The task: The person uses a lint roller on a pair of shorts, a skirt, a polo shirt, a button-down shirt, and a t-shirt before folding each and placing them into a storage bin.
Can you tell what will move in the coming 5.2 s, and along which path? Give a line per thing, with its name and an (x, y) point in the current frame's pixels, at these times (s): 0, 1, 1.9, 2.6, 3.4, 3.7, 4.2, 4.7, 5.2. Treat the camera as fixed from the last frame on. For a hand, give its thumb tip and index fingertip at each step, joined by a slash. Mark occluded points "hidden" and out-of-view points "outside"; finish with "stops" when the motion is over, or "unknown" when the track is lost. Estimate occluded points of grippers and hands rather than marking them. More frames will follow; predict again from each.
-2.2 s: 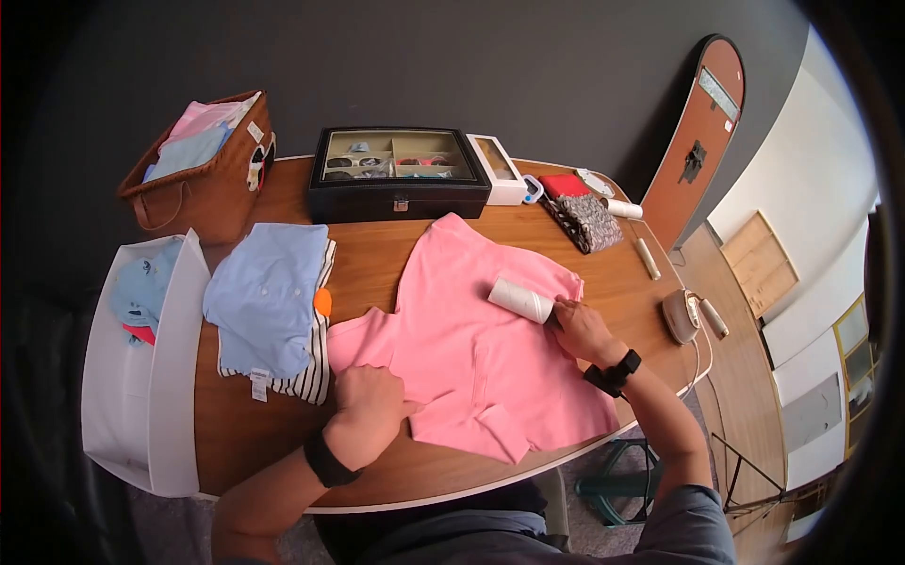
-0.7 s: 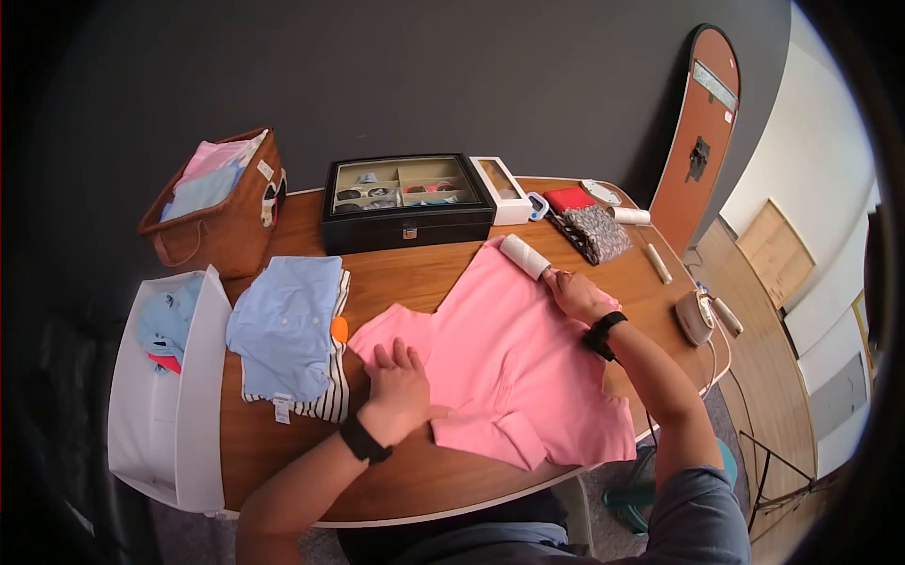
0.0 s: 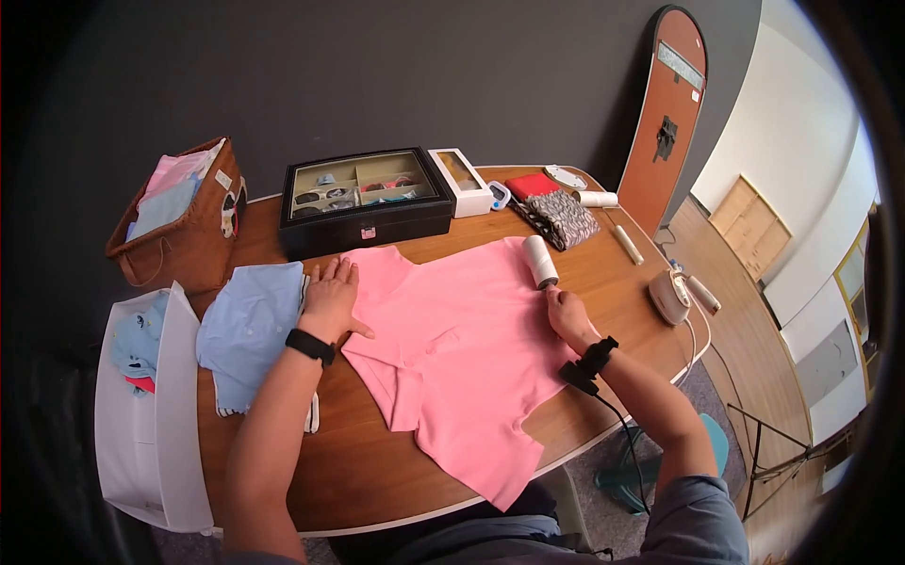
white lint roller with black handle: (542, 264) (570, 278) (554, 255) (557, 261) (618, 333) (619, 326) (632, 305) (612, 313) (549, 280)
right hand: (546, 284)/(549, 308) (575, 302)/(586, 317) (556, 300)/(566, 301) (559, 303)/(568, 308) (617, 361)/(625, 365) (608, 361)/(609, 370) (601, 340)/(603, 332) (612, 346)/(615, 349) (555, 311)/(565, 311)

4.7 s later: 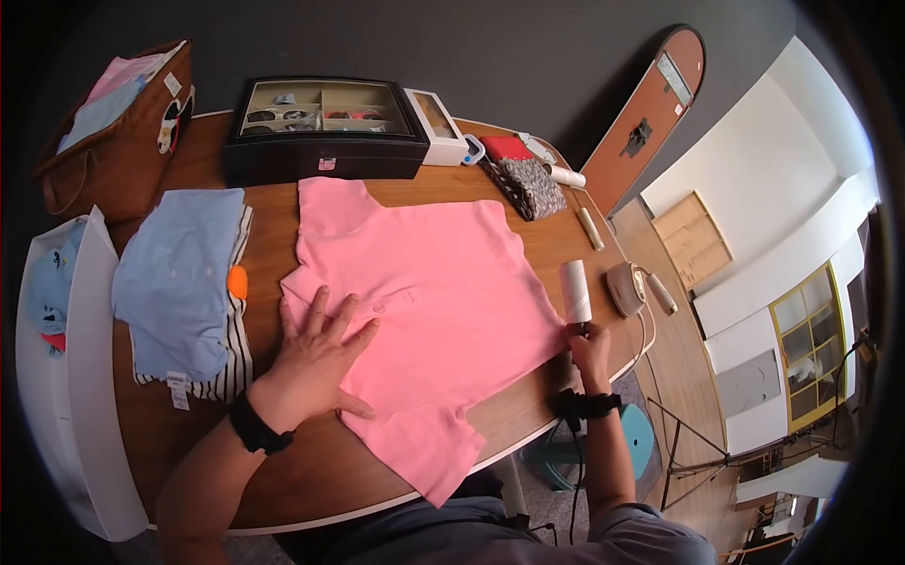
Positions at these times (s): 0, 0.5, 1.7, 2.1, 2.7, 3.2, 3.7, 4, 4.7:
white lint roller with black handle: (575, 295) (518, 249) (516, 232) (525, 222) (528, 226) (539, 222) (552, 214) (531, 200) (494, 190)
right hand: (572, 328)/(573, 331) (521, 283)/(529, 285) (515, 282)/(520, 277) (518, 269)/(524, 263) (519, 272)/(525, 262) (524, 265)/(532, 252) (531, 254)/(538, 250) (520, 241)/(523, 238) (498, 230)/(505, 221)

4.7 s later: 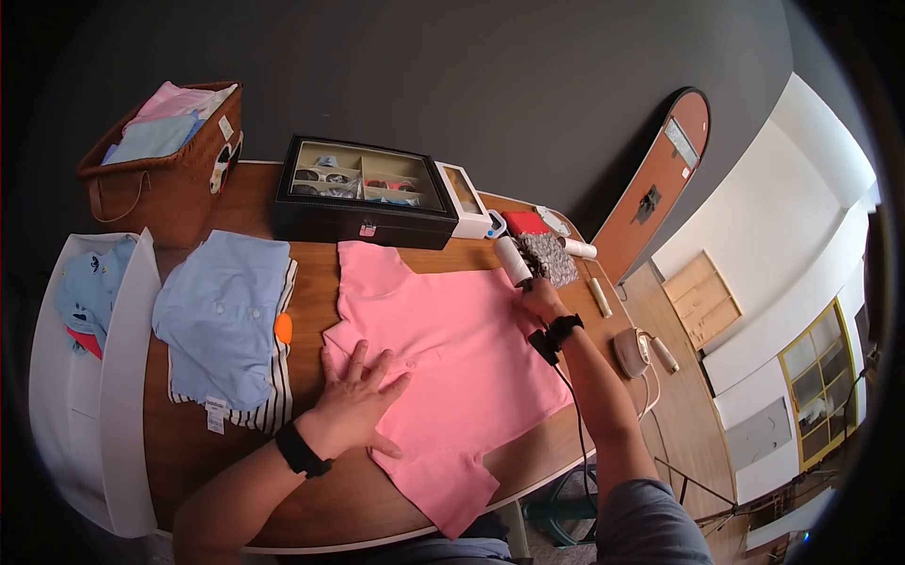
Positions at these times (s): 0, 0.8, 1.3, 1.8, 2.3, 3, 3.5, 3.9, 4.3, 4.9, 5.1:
white lint roller with black handle: (513, 263) (522, 255) (543, 254) (560, 319) (561, 340) (576, 351) (438, 445) (587, 389) (482, 429) (563, 376) (458, 389)
right hand: (516, 299)/(522, 292) (533, 280)/(536, 281) (533, 290)/(530, 288) (557, 350)/(560, 350) (561, 375)/(566, 370) (577, 375)/(579, 382) (484, 494)/(481, 454) (587, 427)/(593, 416) (509, 477)/(512, 446) (566, 417)/(571, 408) (500, 412)/(502, 397)

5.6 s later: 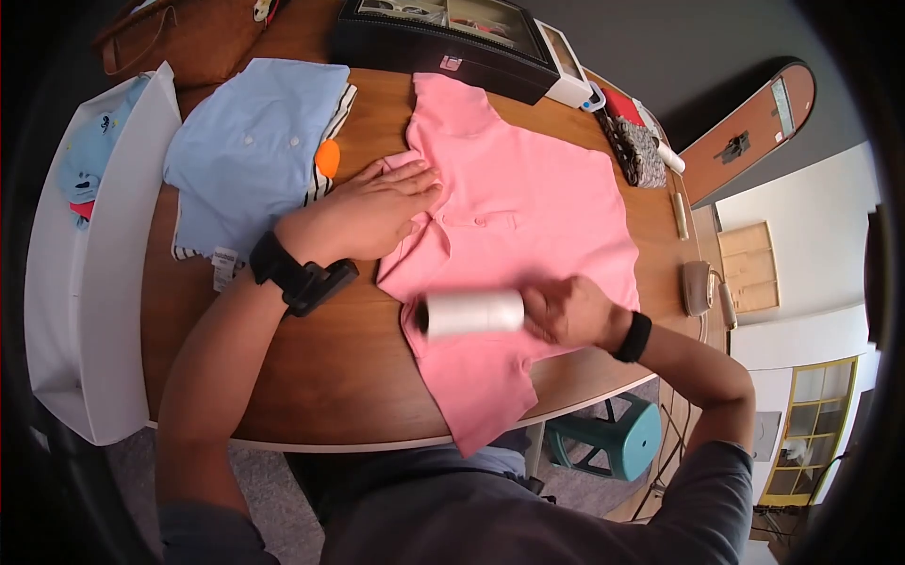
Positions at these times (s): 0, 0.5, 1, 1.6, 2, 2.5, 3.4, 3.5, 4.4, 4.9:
white lint roller with black handle: (478, 312) (507, 438) (520, 405) (519, 218) (533, 191) (532, 130) (463, 126) (428, 160) (445, 154) (476, 118)
right hand: (530, 318)/(531, 299) (545, 397)/(549, 380) (563, 380)/(574, 367) (543, 262)/(556, 270) (558, 234)/(568, 241) (545, 169)/(557, 173) (496, 169)/(511, 172) (478, 191)/(494, 190) (481, 188)/(501, 189) (503, 160)/(518, 170)

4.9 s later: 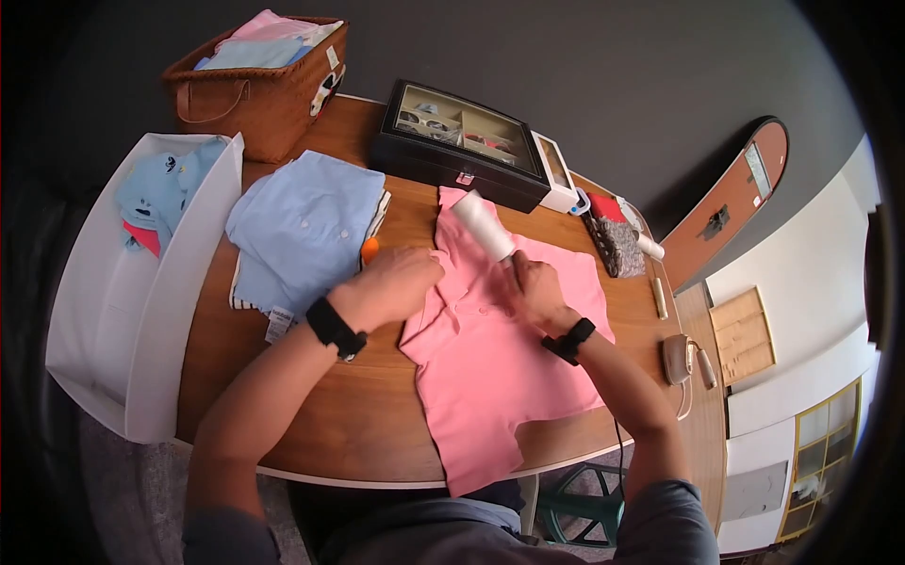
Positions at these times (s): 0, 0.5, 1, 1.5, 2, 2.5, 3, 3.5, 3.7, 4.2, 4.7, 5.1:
white lint roller with black handle: (485, 229) (461, 288) (444, 335) (449, 412) (475, 316) (490, 325) (489, 323) (484, 312) (486, 310) (488, 305) (483, 314) (479, 320)
left hand: (419, 282)/(433, 278) (422, 259)/(427, 239) (422, 265)/(433, 254) (436, 269)/(432, 253) (427, 275)/(434, 257) (429, 272)/(427, 253) (436, 265)/(435, 255) (441, 258)/(431, 250) (444, 258)/(433, 251) (446, 259)/(434, 249) (443, 262)/(434, 251) (433, 256)/(428, 253)
right hand: (504, 263)/(516, 271) (494, 321)/(508, 319) (480, 359)/(495, 347) (490, 410)/(496, 394) (483, 349)/(491, 347) (487, 356)/(492, 351) (484, 353)/(492, 351) (483, 356)/(482, 346) (485, 356)/(485, 348) (484, 350)/(489, 351) stops

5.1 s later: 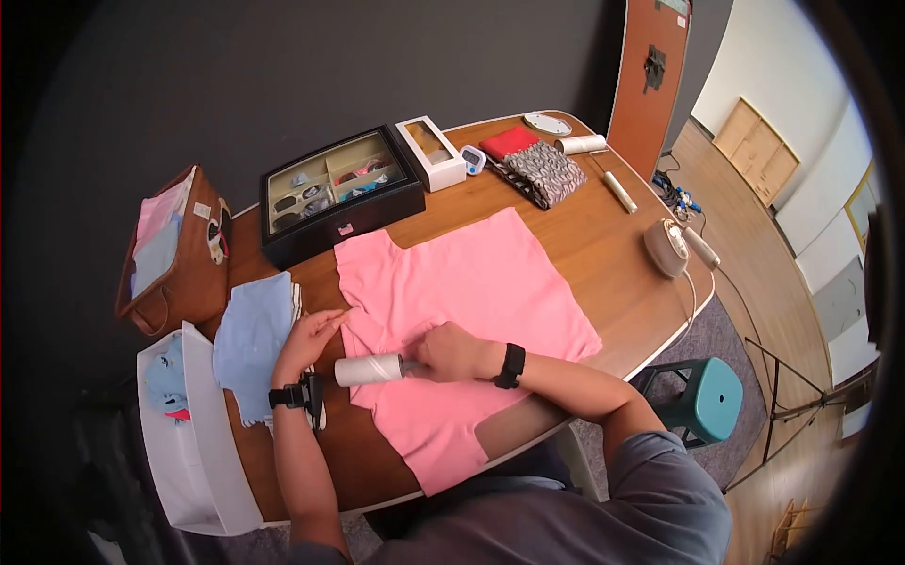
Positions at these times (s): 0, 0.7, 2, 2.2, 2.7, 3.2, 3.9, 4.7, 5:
pink polo shirt: (450, 311) (450, 311) (450, 311) (450, 311) (450, 311) (450, 311) (456, 361) (430, 307) (440, 324)
white lint roller with black handle: (372, 369) (411, 385) (593, 330) (445, 396) (633, 314) (619, 293) stops
left hand: (340, 321)/(344, 315) (390, 389)/(371, 344) unknown
right hand: (414, 374)/(428, 363) (451, 420)/(463, 413) (595, 365)/(604, 372) (489, 439)/(497, 423) (635, 347)/(640, 358) (612, 336)/(619, 325) (599, 391)/(604, 387) (570, 183)/(577, 161) (517, 352)/(525, 337)

